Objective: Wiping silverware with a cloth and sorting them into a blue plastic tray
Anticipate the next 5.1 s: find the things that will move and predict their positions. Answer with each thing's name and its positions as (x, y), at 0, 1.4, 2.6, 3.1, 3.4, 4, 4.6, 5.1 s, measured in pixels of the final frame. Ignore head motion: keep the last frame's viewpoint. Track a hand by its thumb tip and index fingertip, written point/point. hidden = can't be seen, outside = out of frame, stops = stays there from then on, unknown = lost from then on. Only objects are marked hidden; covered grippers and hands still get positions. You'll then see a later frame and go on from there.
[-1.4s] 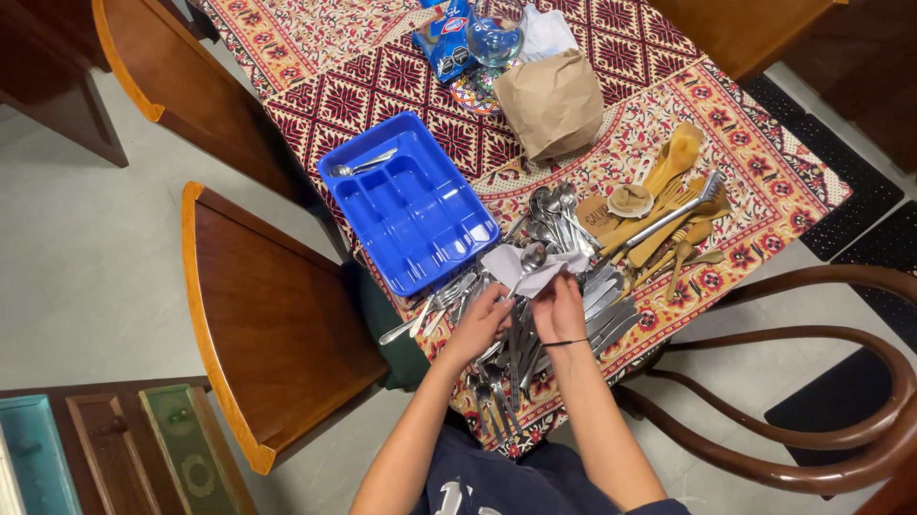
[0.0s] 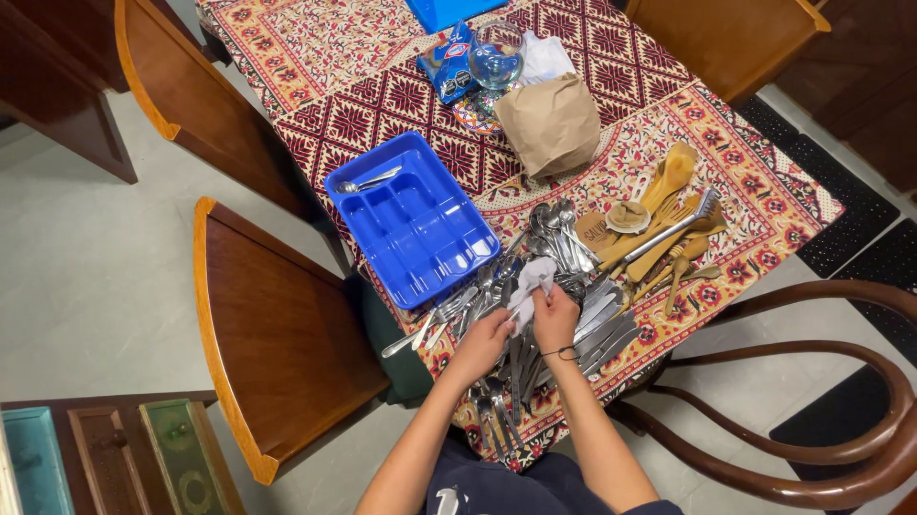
white cloth: (532, 288) (569, 277) (536, 278) (514, 289) (516, 287) (486, 299) (471, 312) (495, 300)
steel spoon: (519, 308) (513, 296) (517, 302) (486, 270) (503, 287) (481, 283) (448, 274) (417, 246)
left hand: (510, 324)/(516, 330) (499, 314)/(507, 318) (507, 317)/(516, 317) (476, 294)/(488, 297) (508, 306)/(502, 313) (477, 262)/(479, 267) (420, 244)/(433, 249) (425, 248)/(439, 274)
right hand: (535, 288)/(534, 296) (584, 282)/(572, 295) (543, 273)/(542, 285) (521, 276)/(509, 283) (514, 271)/(502, 284) (483, 293)/(483, 315) (470, 313)/(474, 337) (498, 301)/(490, 315)

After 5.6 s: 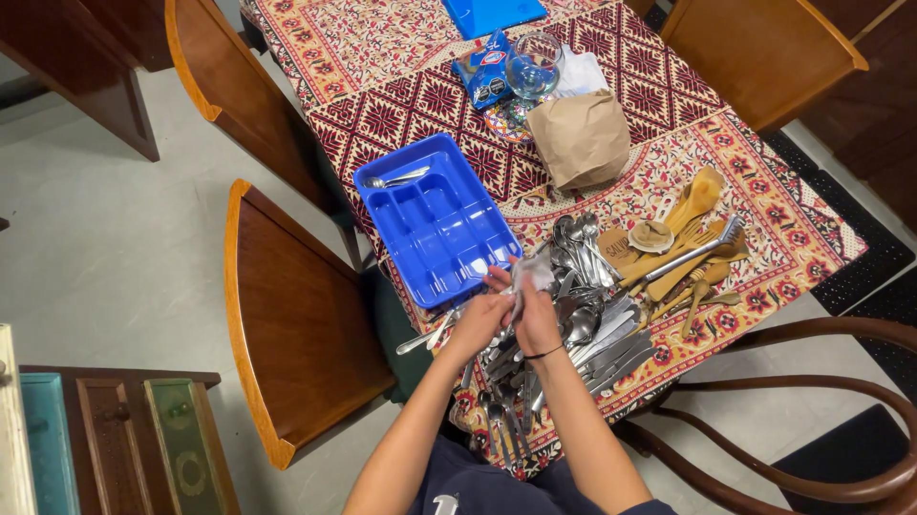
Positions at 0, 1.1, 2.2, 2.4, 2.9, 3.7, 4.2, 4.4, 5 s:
white cloth: (532, 278) (506, 285) (476, 245) (477, 240) (472, 233) (485, 238) (535, 283) (557, 308) (558, 330)
steel spoon: (513, 292) (465, 265) (395, 187) (396, 179) (395, 166) stops
left hand: (513, 296)/(508, 324) (460, 273)/(476, 286) (403, 184)/(404, 185) (404, 179)/(404, 178) (411, 167)/(394, 174) (400, 189)/(385, 187) (433, 254)/(421, 244) (459, 273)/(448, 261) (494, 296)/(491, 296)
right hand: (525, 273)/(510, 258) (505, 271)/(495, 272) (475, 231)/(464, 236) (475, 226)/(466, 232) (471, 220)/(461, 227) (487, 224)/(474, 229) (539, 268)/(529, 270) (562, 293)/(549, 293) (567, 317)/(549, 316)

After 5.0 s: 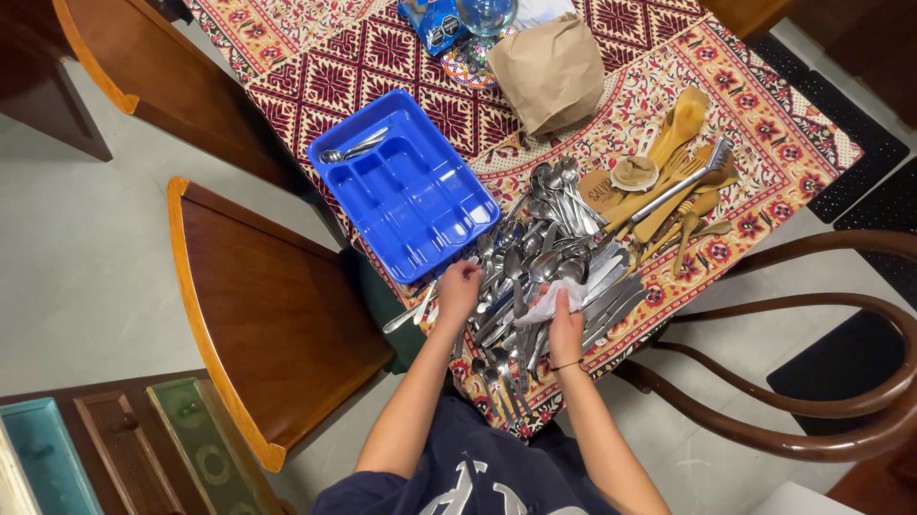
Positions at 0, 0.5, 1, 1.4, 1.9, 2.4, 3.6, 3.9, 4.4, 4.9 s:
white cloth: (553, 300) (542, 303) (534, 288) (525, 284) (537, 267) (532, 267) (532, 271) (566, 255) (523, 271) (525, 275)
steel spoon: (477, 259) (481, 252) (494, 268) (499, 270) (472, 254) (522, 272) (518, 287) (518, 278) (494, 271) (497, 282)
left hand: (483, 270)/(480, 270) (494, 260)/(489, 265) (515, 269)/(512, 271) (517, 282)/(517, 284) (490, 268)/(487, 269) (513, 283)/(523, 295) (521, 295)/(524, 307) (512, 294)/(519, 305) (485, 274)/(502, 279) (497, 285)/(503, 283)
right hand: (561, 286)/(543, 286) (543, 287)/(530, 291) (542, 276)/(539, 266) (519, 280)/(553, 264) (562, 277)/(556, 276) (547, 267)/(535, 255) (545, 269)/(547, 275) (575, 252)/(568, 262) (536, 262)/(530, 280) (529, 265)/(518, 269)

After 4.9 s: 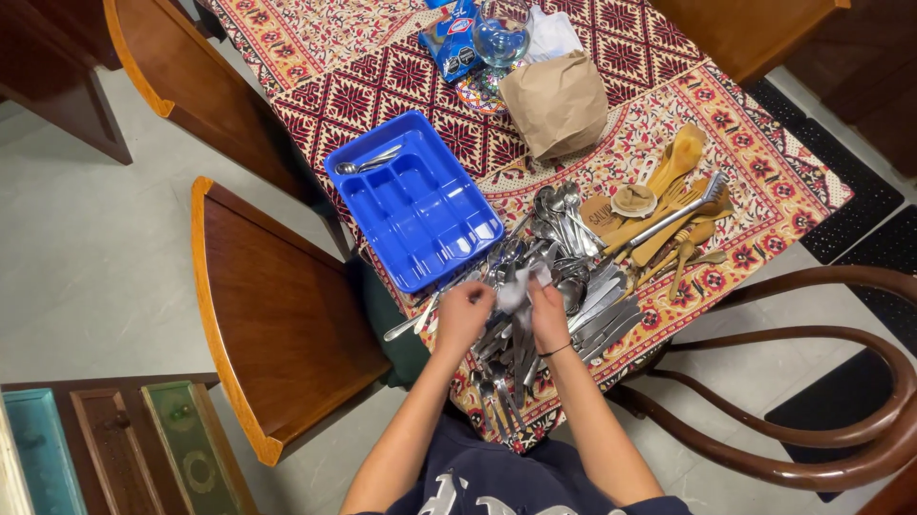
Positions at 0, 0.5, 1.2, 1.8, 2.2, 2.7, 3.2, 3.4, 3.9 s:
white cloth: (521, 288) (510, 299) (494, 309) (498, 323) (507, 320) (500, 318) (521, 329) (520, 310) (501, 317)
steel spoon: (494, 292) (503, 283) (485, 284) (479, 278) (490, 266) (488, 266) (448, 239) (473, 251) (484, 259)
left hand: (494, 295)/(500, 293) (507, 265)/(504, 273) (477, 253)/(475, 263) (461, 242)/(460, 251) (485, 263)/(492, 260) (500, 270)/(511, 275) (453, 247)/(469, 246) (480, 257)/(496, 257) (492, 267)/(504, 270)
right hand: (526, 278)/(515, 282) (505, 285)/(506, 311) (493, 294)/(500, 321) (496, 307)/(505, 334) (516, 306)/(516, 333) (504, 300)/(506, 331) (526, 316)/(519, 343) (536, 291)/(519, 314) (498, 301)/(500, 322)

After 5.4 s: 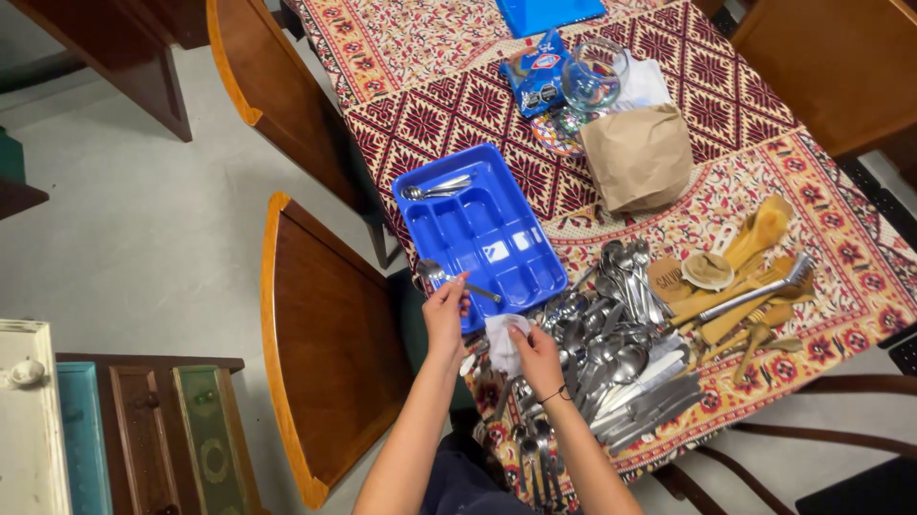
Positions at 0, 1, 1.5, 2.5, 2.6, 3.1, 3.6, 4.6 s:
white cloth: (504, 342) (490, 208) (472, 200) (601, 337) (604, 343) (604, 358) (595, 360) (597, 364)
steel spoon: (457, 283) (442, 185) stops
left hand: (463, 279)/(466, 274) (429, 218)/(422, 213) (427, 223)/(425, 219) (508, 280)/(510, 275) (518, 287)/(521, 283) (540, 318)/(533, 314) (543, 316)/(546, 311) (549, 296)/(543, 297)
right hand: (510, 328)/(508, 329) (487, 187)/(491, 189) (472, 183)/(476, 178) (615, 334)/(612, 328) (619, 338)/(619, 332) (625, 350)/(626, 342) (612, 350)/(611, 342) (609, 352)/(607, 345)

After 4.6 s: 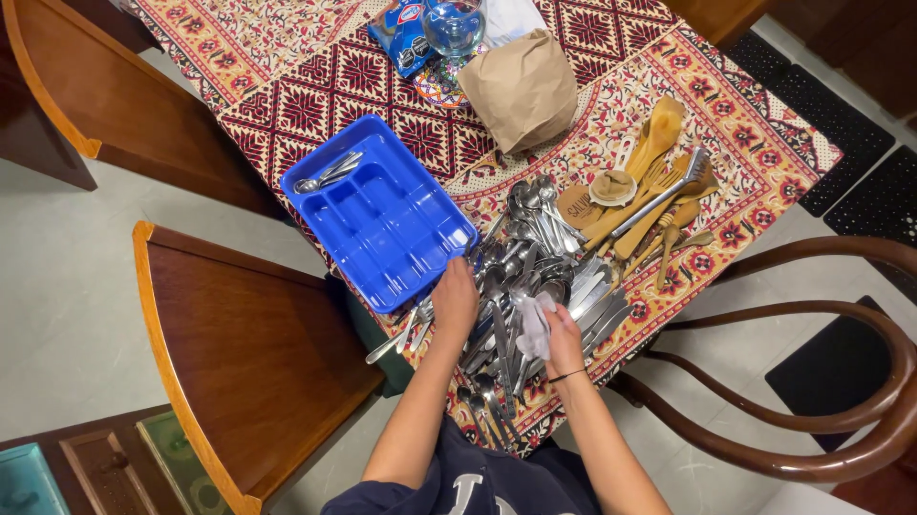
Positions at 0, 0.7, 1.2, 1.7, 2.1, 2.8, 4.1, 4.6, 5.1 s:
white cloth: (534, 325) (521, 287) (505, 304) (504, 307) (505, 294) (498, 294) (498, 294) (506, 274) (494, 277)
small steel utensil: (471, 267) (504, 299) (496, 312) (495, 310) (497, 302) (492, 303) (484, 305) (494, 306) (482, 305)
left hand: (469, 269)/(465, 271) (496, 301)/(504, 305) (501, 316)/(508, 321) (491, 319)/(500, 318) (500, 315)/(508, 311) (493, 313)/(504, 310) (477, 316)/(486, 308) (486, 326)/(494, 317) (479, 315)/(488, 308)
right hand: (542, 310)/(541, 303) (540, 277)/(544, 266) (519, 299)/(512, 294) (520, 299)/(515, 295) (519, 296)/(513, 288) (511, 292)/(506, 284) (516, 287)/(514, 286) (521, 267)/(514, 258) (504, 296)/(490, 295)

